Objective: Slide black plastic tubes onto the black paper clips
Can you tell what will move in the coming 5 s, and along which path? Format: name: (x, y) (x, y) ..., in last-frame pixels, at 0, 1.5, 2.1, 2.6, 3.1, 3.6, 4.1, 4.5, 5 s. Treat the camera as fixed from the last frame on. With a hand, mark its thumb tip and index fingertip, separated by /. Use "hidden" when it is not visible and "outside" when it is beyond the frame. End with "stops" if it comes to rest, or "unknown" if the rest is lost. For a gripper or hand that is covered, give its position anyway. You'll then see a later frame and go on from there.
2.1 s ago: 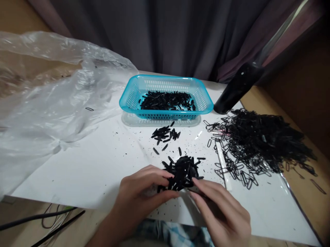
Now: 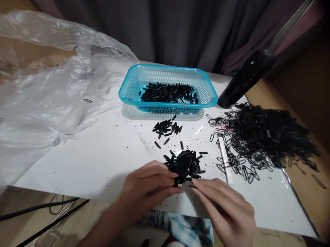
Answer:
small metal tool with black handle: (192, 186) (188, 191) (192, 190) (189, 197) (189, 194) (188, 192) (187, 189) (186, 196) (190, 193)
short black plastic tube: (176, 183) (179, 187) (175, 186) (178, 190) (178, 188) (177, 187) (178, 187) (178, 185) (179, 188)
left hand: (181, 188)/(177, 190) (180, 190)/(178, 198) (177, 188)/(171, 200) (186, 201)/(180, 197) (186, 196)/(180, 195) (185, 194)/(178, 196) (186, 194)/(178, 196) (183, 191)/(179, 195) (184, 196)/(180, 195)
right hand: (201, 192)/(193, 186) (200, 196)/(188, 194) (198, 195)/(191, 191) (197, 199)/(188, 195) (198, 197)/(189, 191) (197, 195)/(188, 189) (202, 197)/(187, 189) (199, 203)/(184, 199) (203, 200)/(193, 192)

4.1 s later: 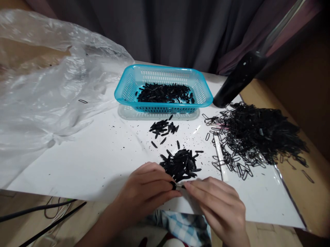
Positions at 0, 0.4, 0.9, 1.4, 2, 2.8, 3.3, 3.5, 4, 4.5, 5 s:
small metal tool with black handle: (183, 187) (182, 194) (186, 191) (183, 191) (185, 191) (185, 190) (184, 188) (184, 192) (184, 186) (184, 196) (183, 194)
short black plastic tube: (174, 185) (174, 183) (175, 187) (174, 187) (174, 187) (174, 185) (175, 183) (176, 187) (173, 188) (171, 191) (171, 191)
left hand: (182, 192)/(174, 194) (179, 189)/(175, 193) (180, 194)/(176, 193) (180, 195)/(174, 194) (180, 194)/(175, 194) (181, 191)/(176, 193) (178, 188)/(176, 190) (179, 193)/(176, 194) (180, 194)/(173, 196) (179, 201)/(172, 199) (178, 201)/(175, 198)
right hand: (197, 194)/(183, 187) (195, 200)/(179, 196) (198, 197)/(188, 190) (196, 198)/(184, 191) (196, 197)/(186, 190) (198, 197)/(185, 188) (197, 195)/(185, 187) (197, 197)/(185, 192) (195, 193)/(185, 190) (193, 197)/(184, 195) (193, 197)/(185, 196)

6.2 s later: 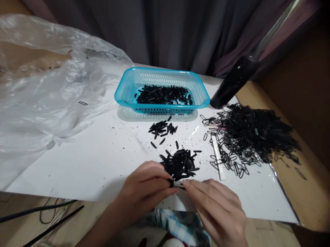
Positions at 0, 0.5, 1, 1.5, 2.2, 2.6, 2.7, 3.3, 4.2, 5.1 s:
small metal tool with black handle: (182, 188) (179, 187) (183, 189) (179, 188) (184, 181) (205, 179) (206, 180) (203, 181) (209, 178) (201, 177)
short black plastic tube: (171, 183) (171, 184) (169, 184) (170, 185) (170, 187) (155, 150) (155, 145) (162, 139) stops
short black plastic tube: hidden hidden hidden hidden hidden hidden hidden hidden (173, 166) (180, 170)
left hand: (176, 187)/(171, 192) (176, 187)/(170, 192) (175, 189)/(171, 193) (175, 189)/(171, 193) (176, 191)/(172, 196) (158, 156)/(154, 163) (158, 151)/(154, 154) (163, 153)/(168, 156) (171, 166)/(172, 162) (172, 171)/(175, 181)
right hand: (197, 196)/(183, 186) (194, 201)/(182, 191) (193, 192)/(184, 191) (192, 194)/(181, 192) (194, 190)/(184, 185) (207, 183)/(202, 179) (208, 183)/(202, 180) (205, 186)/(201, 179) (204, 178)/(201, 172) (196, 176)/(193, 173)

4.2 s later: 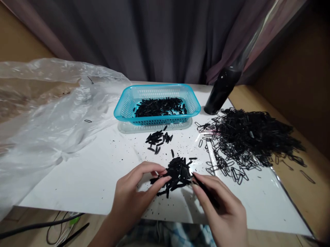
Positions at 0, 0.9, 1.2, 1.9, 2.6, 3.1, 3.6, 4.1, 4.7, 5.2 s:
small metal tool with black handle: (201, 185) (193, 185) (183, 185) (178, 181) (178, 180) (177, 180) (176, 184) (177, 180) (174, 181) (173, 181)
short black plastic tube: (166, 174) (172, 178) (165, 174) (169, 175) (170, 174) (171, 175) (170, 179) (165, 175) (165, 178) (166, 178)
left hand: (165, 175)/(163, 171) (165, 179)/(167, 190) (158, 173)/(158, 188) (162, 174)/(170, 180) (162, 175)/(171, 179) (163, 177)/(171, 181) (164, 179)/(171, 183) (160, 179)/(166, 184) stops
right hand: (196, 186)/(193, 179) (188, 183)/(184, 180) (187, 192)/(181, 184) (187, 192)/(177, 184) (191, 191)/(179, 183) (193, 191)/(178, 183) (187, 193)/(177, 191) (187, 188)/(179, 183) (185, 190)/(174, 184) (188, 190)/(174, 184)

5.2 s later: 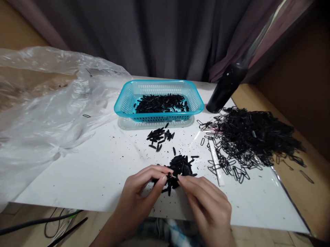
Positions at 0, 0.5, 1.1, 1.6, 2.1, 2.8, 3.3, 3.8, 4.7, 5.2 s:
small metal tool with black handle: (176, 179) (176, 183) (176, 180) (175, 182) (179, 183) (177, 180) (178, 187) (177, 181) stops
left hand: (164, 178)/(169, 184) (164, 178)/(168, 184) (163, 178)/(168, 185) (163, 180)/(168, 188) (162, 178)/(166, 185) (164, 180)/(169, 188) stops
right hand: (190, 189)/(177, 182) (188, 194)/(177, 189) (189, 192)/(178, 185) (192, 195)/(178, 187) (191, 193)/(180, 187) (190, 188)/(178, 182) (191, 196)/(179, 193) (189, 191)/(178, 184) stops

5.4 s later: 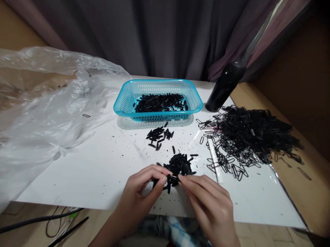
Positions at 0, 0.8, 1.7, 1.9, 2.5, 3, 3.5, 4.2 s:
small metal tool with black handle: (176, 178) (174, 197) (174, 180) (174, 179) (177, 182) (173, 180) (172, 181) (188, 182)
short black plastic tube: (169, 177) (169, 182) (168, 179) (168, 180) (166, 178) (166, 179) (165, 180) (157, 168)
left hand: (164, 178)/(168, 186) (165, 179)/(165, 191) (163, 181)/(166, 190) (164, 182)/(168, 191) (161, 178)/(160, 191) (162, 179)/(161, 193) (162, 178)/(161, 192) (151, 168)/(153, 179)
right hand: (191, 188)/(179, 180) (192, 199)/(176, 194) (190, 191)/(176, 182) (191, 191)/(175, 182) (189, 191)/(177, 183) (189, 194)/(175, 185) (188, 197)/(174, 184) (193, 187)/(186, 182)

